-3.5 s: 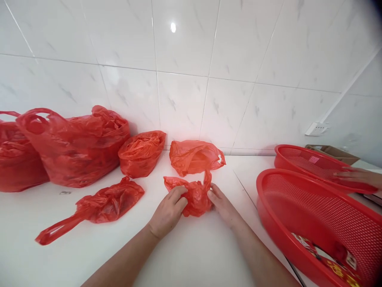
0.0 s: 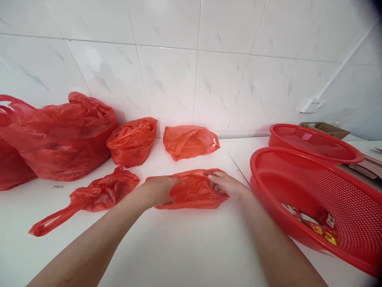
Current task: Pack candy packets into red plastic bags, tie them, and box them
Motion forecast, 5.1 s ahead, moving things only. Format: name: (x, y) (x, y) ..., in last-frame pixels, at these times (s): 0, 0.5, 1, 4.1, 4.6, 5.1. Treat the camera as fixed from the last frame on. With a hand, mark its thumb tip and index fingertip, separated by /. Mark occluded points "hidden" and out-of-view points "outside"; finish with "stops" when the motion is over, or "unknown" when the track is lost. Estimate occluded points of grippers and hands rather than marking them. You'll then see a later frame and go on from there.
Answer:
red plastic bag: (190, 191) (191, 188) (191, 182) (189, 182) (187, 181) (186, 180)
handful of red and yellow candy packets: (325, 229) (325, 229) (325, 229) hidden hidden (272, 167)
left hand: (169, 200)/(180, 185) (186, 189)/(190, 170) (182, 198)/(184, 191) (174, 195)/(180, 195) stops
right hand: (208, 176)/(204, 175) (197, 199)/(200, 187) (199, 179)/(198, 180) unknown

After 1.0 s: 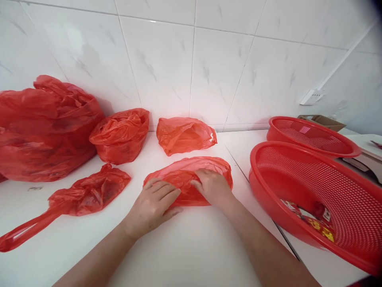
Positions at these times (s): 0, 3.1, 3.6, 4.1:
handful of red and yellow candy packets: (322, 225) hidden hidden (274, 164)
left hand: (177, 199)/(179, 191) (168, 196)/(175, 196) stops

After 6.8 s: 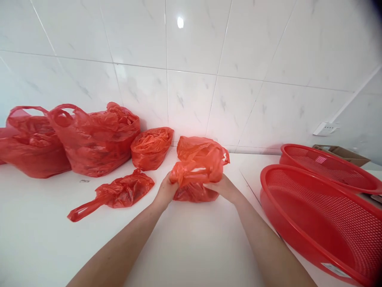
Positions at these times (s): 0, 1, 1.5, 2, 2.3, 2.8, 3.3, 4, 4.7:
red plastic bag: (195, 183) (195, 187) (196, 188) (196, 191) (194, 191) (197, 196) (197, 195) (196, 197) (198, 192)
right hand: (205, 180)/(205, 173) (212, 173)/(208, 171) (210, 173)/(208, 173) (221, 166)/(207, 173) (198, 179)/(193, 171) (200, 172)/(201, 178) (204, 174)/(199, 176) (202, 182)/(201, 176) (216, 178)/(215, 174)

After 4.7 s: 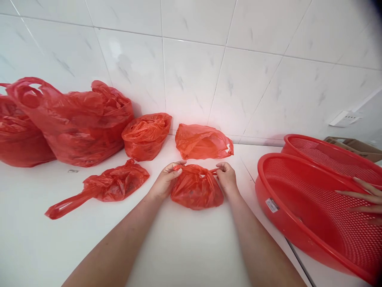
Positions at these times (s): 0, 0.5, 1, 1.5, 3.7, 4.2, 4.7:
red plastic bag: (197, 188) (198, 185) (192, 197) hidden (85, 173) stops
red plastic bag: (203, 141) (203, 141) (203, 141) (203, 141) (181, 171) (189, 196) (195, 191)
left hand: (182, 170)/(180, 172) (180, 170)/(176, 160) (182, 195)/(178, 196) unknown
right hand: (217, 170)/(217, 166) (215, 170)/(213, 172) (206, 173)/(204, 174) (206, 174)/(202, 174) (191, 185)/(191, 178) (198, 201)/(197, 196) (204, 176)/(204, 176)

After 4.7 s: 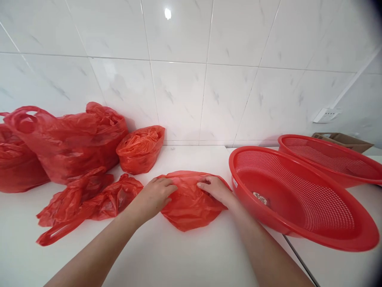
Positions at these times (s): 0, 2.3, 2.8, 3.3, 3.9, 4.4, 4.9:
red plastic bag: (190, 199) (192, 188) stops
red candy packets with white dots: (261, 199) hidden hidden (243, 156) (188, 193) stops
left hand: (171, 198)/(178, 194) (166, 193)/(164, 180) (165, 194)/(164, 181) stops

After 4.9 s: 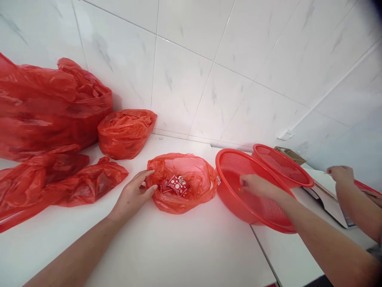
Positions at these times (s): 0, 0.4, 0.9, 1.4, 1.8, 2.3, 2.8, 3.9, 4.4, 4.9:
red plastic bag: (181, 183) (182, 183) (181, 183) (181, 183) (183, 180) (198, 165) (193, 165) (179, 179) (180, 180) (179, 187)
red candy packets with white dots: (177, 185) (177, 185) (177, 185) (177, 185) (177, 185) (182, 179) (186, 173) hidden hidden hidden
small orange candy packet: (242, 187) (203, 167) (193, 192) (193, 192) hidden hidden hidden hidden hidden hidden
red plastic mesh basket: (255, 190) (255, 190) (262, 194) (268, 196) (275, 197) stops
left hand: (156, 183)/(156, 172) (155, 184)/(155, 172) (156, 183)/(155, 171) (154, 183)/(152, 169) (161, 172)/(157, 158) (167, 145)/(161, 126) (178, 178)/(173, 156) (162, 165)/(163, 162) (164, 162)/(167, 163) (171, 164)/(168, 171)
right hand: (241, 181)/(248, 184) (212, 166)/(212, 163) (249, 214)/(236, 191) unknown

